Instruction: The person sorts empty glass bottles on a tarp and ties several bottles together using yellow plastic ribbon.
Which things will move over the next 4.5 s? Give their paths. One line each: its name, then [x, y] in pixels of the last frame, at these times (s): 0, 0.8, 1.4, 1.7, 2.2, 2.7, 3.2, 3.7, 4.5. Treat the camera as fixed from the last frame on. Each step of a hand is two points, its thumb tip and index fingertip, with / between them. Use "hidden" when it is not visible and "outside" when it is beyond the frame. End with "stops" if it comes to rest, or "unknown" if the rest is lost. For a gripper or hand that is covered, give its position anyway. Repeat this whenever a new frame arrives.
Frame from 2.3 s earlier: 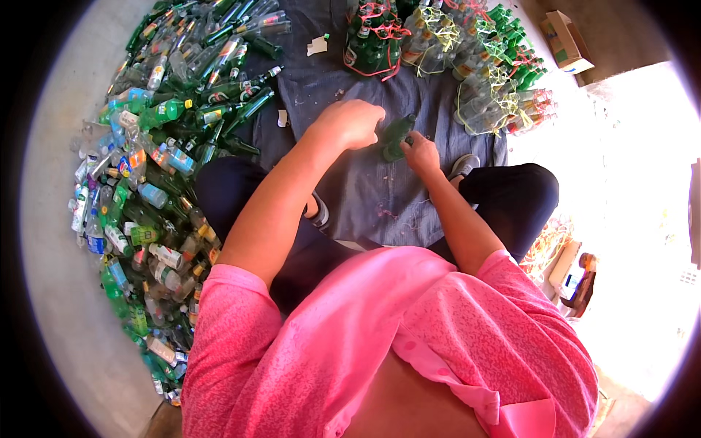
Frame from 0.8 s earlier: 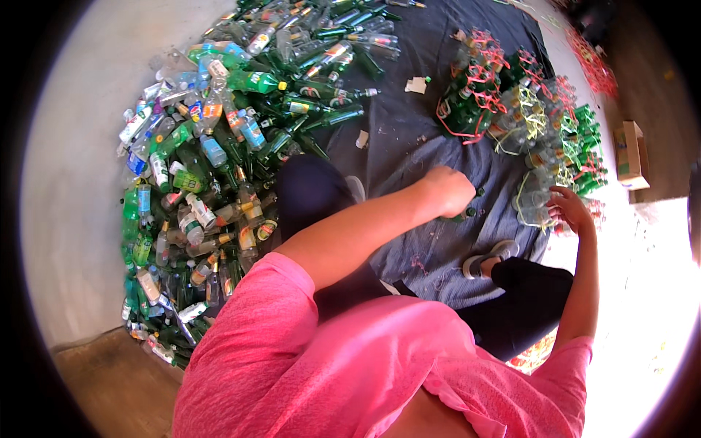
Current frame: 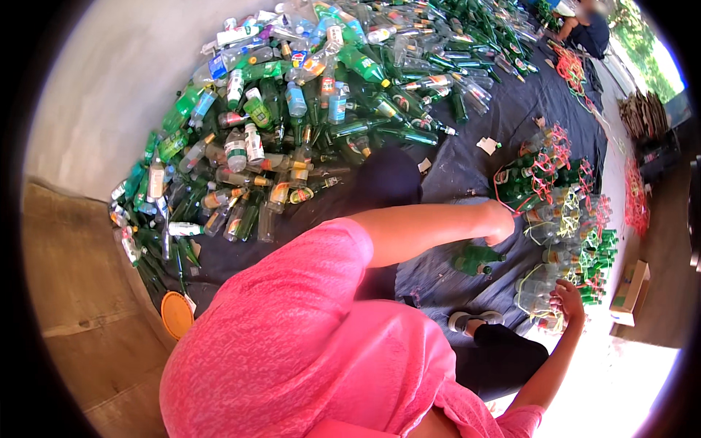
green glass bottle: [274, 101] [274, 101] [274, 101] [274, 101] [277, 101] [374, 22] [456, 282] [462, 284] [461, 277]
left hand: [488, 237]/[489, 235] [331, 174]/[330, 174] [295, 125]/[293, 128] [280, 114]/[284, 118] [287, 118]/[293, 124] [306, 59]/[310, 62] [462, 268]/[464, 257] [458, 285]/[466, 280] [513, 205]/[521, 197]
right hand: [557, 287]/[557, 281] [556, 286]/[555, 280] [554, 298]/[554, 293] [552, 303]/[552, 300] [552, 294]/[552, 286] [553, 257]/[553, 252] [550, 273]/[553, 265] [547, 278]/[551, 269] [535, 288]/[541, 278]

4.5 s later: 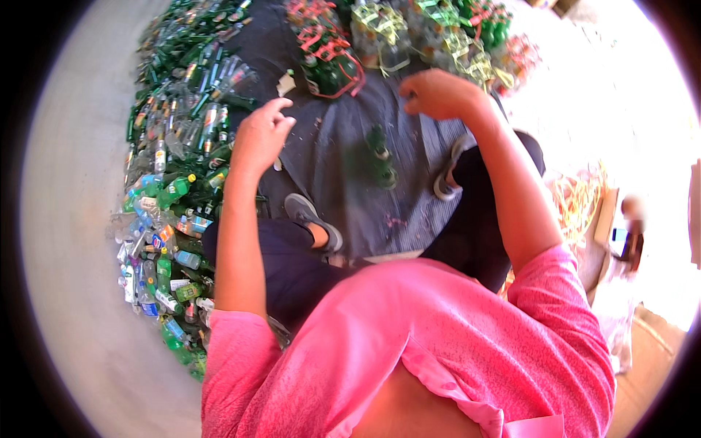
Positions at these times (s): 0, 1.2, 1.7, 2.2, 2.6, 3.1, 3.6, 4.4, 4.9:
left hand: [291, 121]/[289, 105] [316, 159]/[316, 140] [318, 162]/[317, 144] [320, 167]/[319, 145] [318, 167]/[318, 146] [318, 167]/[318, 145] [318, 167]/[318, 145] [331, 164]/[331, 145] [289, 140]/[286, 116]
right hand: [409, 112]/[406, 96] [405, 116]/[399, 103] [400, 122]/[396, 109] [399, 123]/[393, 110] [396, 126]/[390, 112] [395, 124]/[388, 112] [395, 126]/[390, 113] [409, 122]/[403, 107] [414, 114]/[408, 103]

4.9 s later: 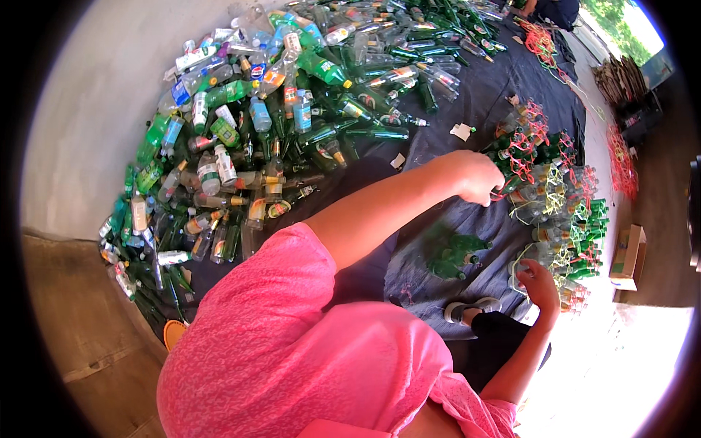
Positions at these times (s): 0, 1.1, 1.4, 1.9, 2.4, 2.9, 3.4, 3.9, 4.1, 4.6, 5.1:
green glass bottle: [322, 134] [322, 134] [343, 128] [451, 85] [459, 287] [434, 298] [435, 283] stops
left hand: [483, 205]/[493, 189] [327, 138]/[330, 124] [333, 143]/[335, 128] [455, 101]/[457, 73] [434, 291]/[455, 273] [434, 266]/[445, 254] [443, 262]/[451, 252] [443, 268]/[454, 256] [444, 265]/[452, 258] [486, 200]/[492, 200] [485, 205]/[487, 204]
right hand: [521, 274]/[523, 263] [528, 285]/[529, 276] [528, 281]/[531, 271] [513, 270]/[516, 259] [460, 296]/[466, 280] [435, 301]/[442, 297] [436, 289]/[445, 285] [438, 291]/[450, 284] [442, 294]/[452, 290] [572, 276]/[570, 265] [548, 269]/[547, 261]

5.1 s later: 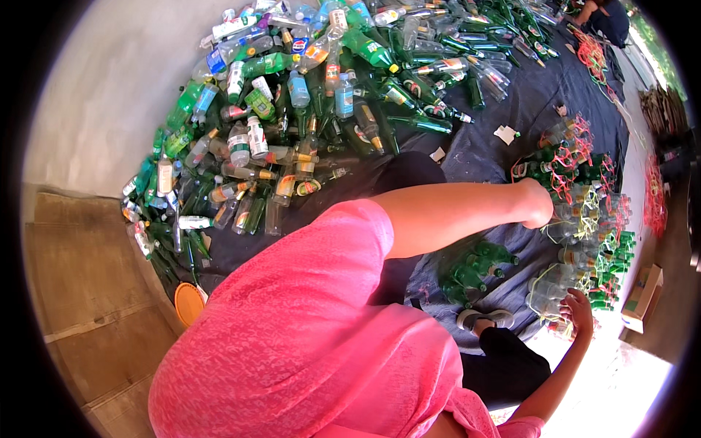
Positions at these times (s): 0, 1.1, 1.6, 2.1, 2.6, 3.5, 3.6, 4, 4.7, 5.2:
green glass bottle with label: [417, 89] [417, 89] [417, 89] [417, 89] [417, 89] [417, 89] [417, 89] [417, 89] [416, 91] [432, 95]
left hand: [521, 220]/[522, 219] [511, 217]/[510, 217] [506, 218]/[507, 219] [501, 218]/[509, 212] [501, 219]/[508, 210] [507, 212]/[515, 203] [502, 208]/[509, 198] [408, 36]/[407, 36] [437, 111]/[438, 109] [445, 102]/[444, 96]
right hand: [567, 297]/[568, 288] [561, 299]/[560, 294] [561, 294]/[559, 289] [558, 291]/[555, 287] [557, 294]/[556, 288] [559, 295]/[557, 289] [558, 295]/[557, 289] [562, 291]/[560, 284] [558, 321]/[556, 314] [562, 308]/[561, 299]

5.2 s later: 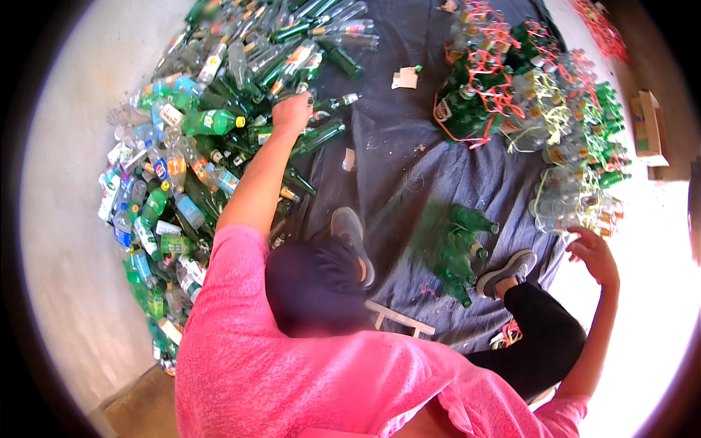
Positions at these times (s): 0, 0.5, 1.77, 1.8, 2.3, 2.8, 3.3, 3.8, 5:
green glass bottle with label: [298, 106] [474, 149] [560, 259] [557, 258] [523, 250] [491, 242] [486, 238] stops
left hand: [311, 107]/[306, 101] [470, 114]/[462, 90] [542, 220]/[552, 201] [537, 216]/[543, 196] [507, 205]/[504, 187] [504, 212]/[502, 193] [489, 214]/[490, 194] [488, 212]/[489, 192] [477, 222]/[481, 213]
right hand: [574, 248]/[569, 232] [558, 249]/[557, 227] [571, 225]/[579, 224] [574, 221]/[581, 223] [536, 229]/[536, 222] [500, 232]/[500, 227] [495, 232]/[499, 227] [492, 233]/[498, 226] [568, 234]/[567, 217]

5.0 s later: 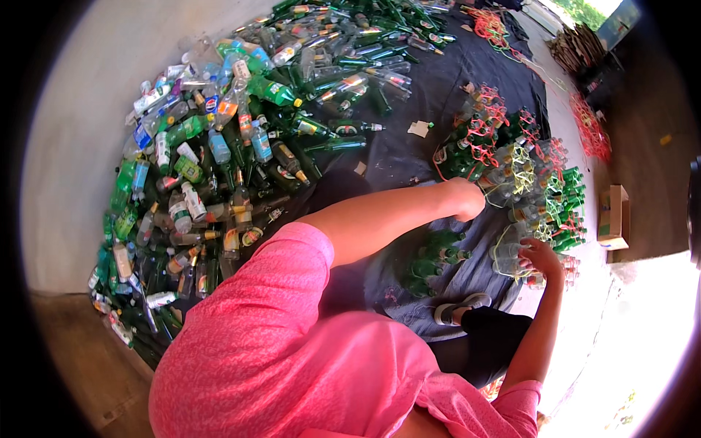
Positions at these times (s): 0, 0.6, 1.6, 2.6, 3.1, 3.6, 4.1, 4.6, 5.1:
green glass bottle: [343, 143] [343, 143] [343, 143] [343, 143] [354, 145] [482, 179] [499, 273] [450, 284] [438, 282]
left hand: [454, 214]/[458, 212] [461, 189]/[460, 189] [307, 189]/[305, 191] [313, 154]/[312, 151] [338, 145]/[332, 151] [483, 155]/[469, 151] [502, 240]/[510, 229] [467, 208]/[469, 201] [460, 205]/[464, 198]
right hand: [522, 252]/[521, 243] [522, 251]/[522, 244] [535, 256]/[535, 246] [534, 269]/[535, 263] [527, 255]/[529, 245] [500, 233]/[516, 211] [503, 264]/[515, 263] [456, 280]/[463, 281] [454, 279]/[461, 283]

